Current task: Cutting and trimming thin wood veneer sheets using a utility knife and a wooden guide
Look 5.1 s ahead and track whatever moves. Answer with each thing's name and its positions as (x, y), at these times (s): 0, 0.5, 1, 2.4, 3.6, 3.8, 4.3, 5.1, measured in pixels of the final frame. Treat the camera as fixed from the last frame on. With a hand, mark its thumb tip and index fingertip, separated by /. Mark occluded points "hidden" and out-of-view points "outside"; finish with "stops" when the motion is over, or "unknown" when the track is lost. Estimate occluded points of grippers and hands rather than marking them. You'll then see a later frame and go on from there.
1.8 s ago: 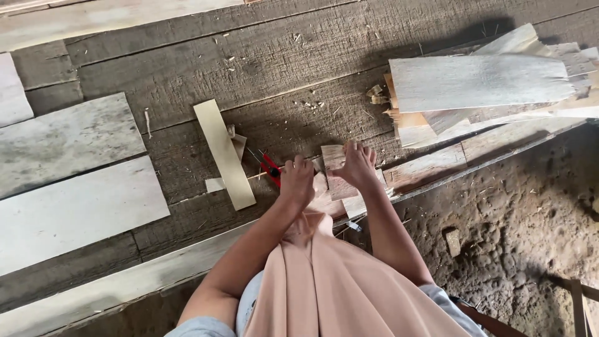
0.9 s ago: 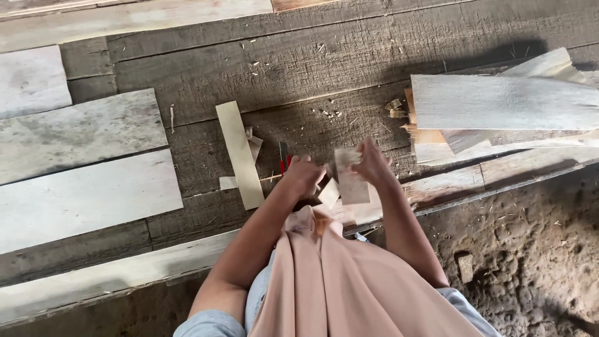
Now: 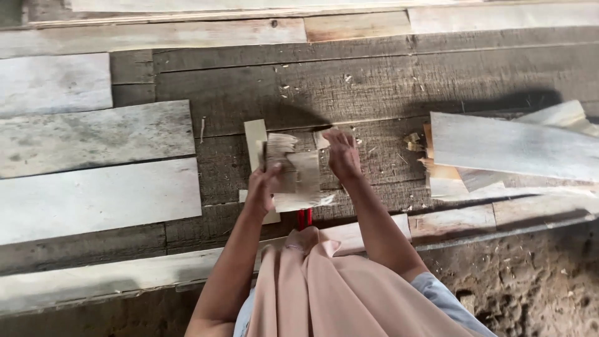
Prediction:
bunch of veneer offcuts: (292, 174) (250, 183) (270, 186) (315, 202) (300, 174) (301, 173) (305, 174) (354, 158)
small curled veneer scraps: (276, 157) (276, 157) (279, 159) (349, 170) (352, 172) (355, 168) (342, 164) (395, 133)
left hand: (279, 162)/(273, 159) (225, 179)/(232, 174) (250, 176)/(254, 176) (305, 187)/(307, 189) (293, 163)/(286, 161) (299, 172)/(293, 162) (304, 159)/(290, 159) (349, 142)/(338, 146)
right hand: (330, 147)/(323, 135) (300, 151)/(302, 147) (274, 161)/(275, 160) (348, 184)/(364, 168) (352, 185)/(360, 173) (356, 182)/(363, 167) (350, 168)/(349, 161) (379, 148)/(388, 131)

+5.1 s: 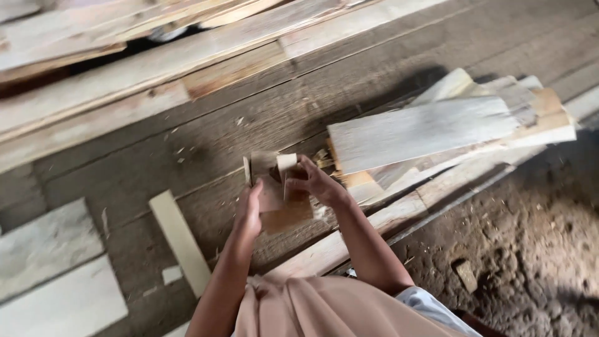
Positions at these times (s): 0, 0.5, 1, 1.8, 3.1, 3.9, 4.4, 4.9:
bunch of veneer offcuts: (279, 190) (390, 126) (395, 77) stops
white rectangular veneer sheet: (51, 314) (51, 314) (51, 314) (51, 314) (51, 314) (51, 306) (45, 304) (117, 206)
left hand: (258, 182)/(257, 186) (387, 130)/(369, 108) (336, 155)/(338, 149) (150, 263)/(142, 252) (112, 292)/(86, 277) (112, 295)/(88, 280) (100, 302)/(71, 288) (26, 282)/(42, 268)
right hand: (277, 182)/(283, 163) (398, 128)/(407, 123) (354, 120)/(358, 112) (210, 225)/(208, 211) (152, 261)/(149, 243) (146, 259)/(149, 243) (133, 246)/(138, 233) (192, 176)/(198, 162)

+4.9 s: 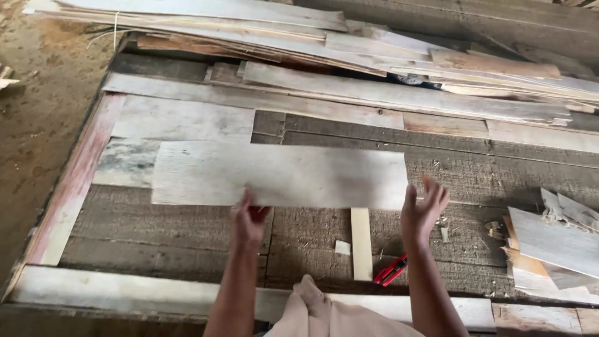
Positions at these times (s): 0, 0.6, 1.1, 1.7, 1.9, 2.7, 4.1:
white rectangular veneer sheet: (279, 175) (352, 134) (350, 138) (348, 140) (346, 138) (343, 138) (342, 149)
left hand: (246, 191)/(251, 188) (309, 164)/(308, 155) (291, 156)/(294, 153) (266, 135)/(261, 125) (272, 135)/(259, 126) (313, 121)/(303, 109) (317, 128)/(307, 115)
right hand: (412, 184)/(421, 177) (368, 136)/(362, 139) (360, 145)/(359, 144) (357, 151)/(360, 148) (358, 146)/(359, 151) (364, 149)/(363, 155) (367, 155)/(365, 163)

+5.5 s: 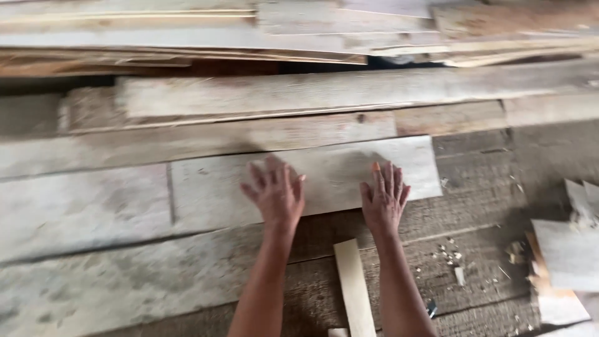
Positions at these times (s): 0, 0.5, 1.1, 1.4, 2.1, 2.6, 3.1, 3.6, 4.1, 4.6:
white rectangular veneer sheet: (304, 183) (277, 191) (285, 191) (288, 191) (290, 195) (293, 192) (296, 189) (297, 187) (298, 189) (288, 194)
left hand: (302, 176)/(285, 161) (294, 192)/(304, 159) (315, 181)/(311, 157) (318, 180)/(314, 157) (318, 196)/(328, 160) (335, 178)/(327, 155) (336, 182)/(324, 155) stops
right hand: (361, 184)/(374, 163) (382, 173)/(399, 165) (393, 158)/(404, 142) (391, 150)/(399, 141) (387, 140)/(392, 143) (395, 141)/(394, 143) (428, 136)/(424, 131) (427, 140)/(427, 136) (433, 144)/(434, 131) (399, 175)/(414, 159)

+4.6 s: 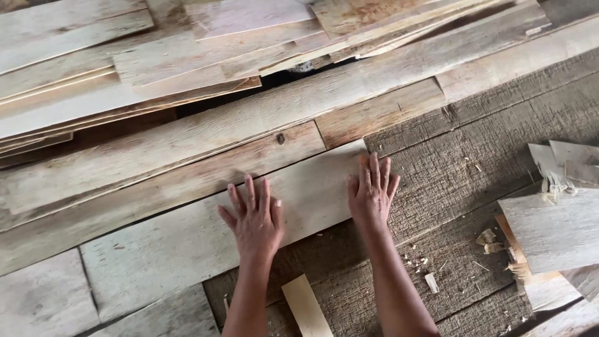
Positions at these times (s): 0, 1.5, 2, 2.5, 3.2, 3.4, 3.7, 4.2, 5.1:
white rectangular veneer sheet: (232, 227) (232, 219) (230, 222) (232, 223) (229, 209) stops
left hand: (277, 202)/(263, 180) (256, 249)/(224, 212) (257, 243)/(227, 207) (257, 245)/(225, 210) (205, 294)/(178, 281) (197, 329)/(174, 312) (202, 325)/(181, 307) (200, 331)/(185, 315) (449, 328)/(452, 314)
right hand: (351, 178)/(363, 158) (269, 241)/(274, 206) (266, 239)/(270, 201) (265, 241)/(273, 206) (268, 241)/(268, 206) (265, 243)/(264, 208) (239, 303)/(216, 302) (259, 328)/(260, 329) (452, 305)/(452, 295)

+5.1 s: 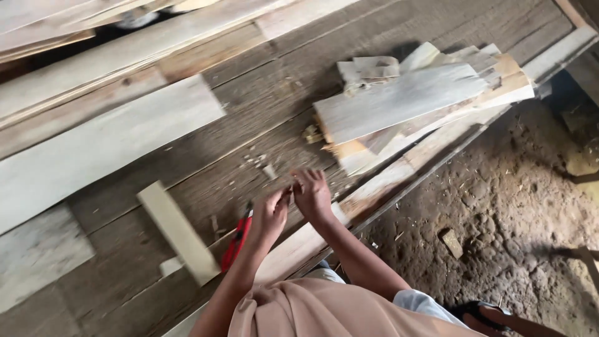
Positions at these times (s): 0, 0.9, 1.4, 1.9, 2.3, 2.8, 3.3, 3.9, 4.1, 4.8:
grey veneer sheet with ragged end: (401, 102) (396, 104) (386, 78) (386, 81) (384, 82) (378, 80) (362, 54) (177, 177) (159, 208) (164, 234)
brown-streaked veneer strip: hidden (419, 126) (419, 126) (419, 126) (429, 116) (405, 128) (399, 84) (231, 174) (227, 162) (227, 162)
left hand: (289, 197)/(294, 189) (318, 137)/(316, 138) (310, 130)/(305, 131) (317, 122)/(313, 125) (318, 121)/(314, 124) (312, 124)/(309, 127) (273, 130)/(269, 132) (77, 284)/(81, 278) (53, 316)/(57, 309) outside
right hand: (296, 184)/(291, 175) (378, 131)/(378, 136) (385, 128)/(386, 123) (400, 113)/(414, 114) (407, 109)/(411, 106) (400, 117)/(432, 110) (386, 104)/(409, 91) (228, 264)/(214, 263) (251, 250)/(237, 240) (167, 270)/(185, 256)

